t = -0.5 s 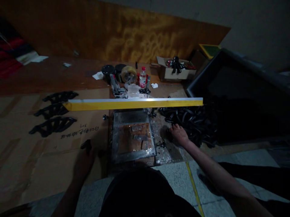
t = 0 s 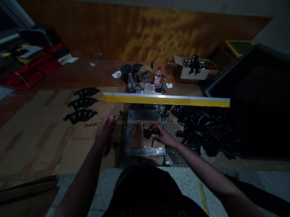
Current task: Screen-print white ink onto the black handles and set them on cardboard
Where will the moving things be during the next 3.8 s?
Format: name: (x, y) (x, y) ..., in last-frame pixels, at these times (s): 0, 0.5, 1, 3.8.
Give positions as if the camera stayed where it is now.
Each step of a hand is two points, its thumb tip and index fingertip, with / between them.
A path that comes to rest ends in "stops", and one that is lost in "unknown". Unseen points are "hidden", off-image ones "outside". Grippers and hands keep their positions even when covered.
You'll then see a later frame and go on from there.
aluminum screen-printing frame: (163, 100) (155, 130) (152, 132) (155, 131)
small ink squeegee: (149, 104) (149, 104) (143, 129) (149, 105)
black plastic handle: (149, 133) hidden hidden (100, 145)
left hand: (112, 116)/(115, 120) (125, 124)/(129, 125) (132, 135)/(131, 129) (125, 126)/(129, 124)
right hand: (153, 134)/(153, 129) (170, 118)/(168, 120) (150, 131)/(148, 131) (173, 117)/(171, 117)

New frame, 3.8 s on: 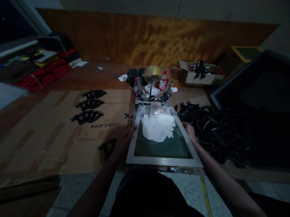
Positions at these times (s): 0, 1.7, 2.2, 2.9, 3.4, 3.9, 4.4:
aluminum screen-printing frame: (159, 135) (174, 106) (154, 110) (154, 110) (177, 104) (163, 134) (158, 136)
small ink squeegee: (155, 108) (155, 108) (155, 108) (155, 108) (155, 108) (155, 108) (150, 130)
black plastic handle: hidden (154, 133) (134, 138) (103, 145) (97, 150) stops
black plastic handle: hidden hidden (174, 120) (181, 125) (152, 133) hidden hidden
left hand: (132, 129)/(135, 126) (134, 111)/(135, 107) unknown
right hand: (179, 121)/(176, 121) (160, 134)/(162, 132) (173, 127)/(170, 126) (174, 128)/(176, 124) (154, 134)/(157, 134) (180, 122)/(176, 125) (157, 133)/(154, 133)

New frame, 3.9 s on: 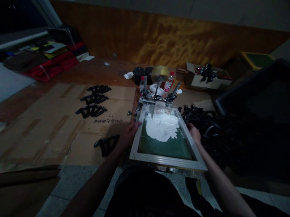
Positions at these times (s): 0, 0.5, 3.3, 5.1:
aluminum screen-printing frame: (164, 135) (159, 136) (162, 135) (182, 103)
small ink squeegee: (160, 108) (153, 130) (161, 110) hidden
left hand: (137, 124)/(140, 124) (139, 135)/(138, 128) (135, 129)/(138, 126) (138, 117)/(143, 119)
right hand: (183, 125)/(179, 127) (159, 133)/(156, 133) (181, 122)/(179, 118) (159, 136)/(159, 133)

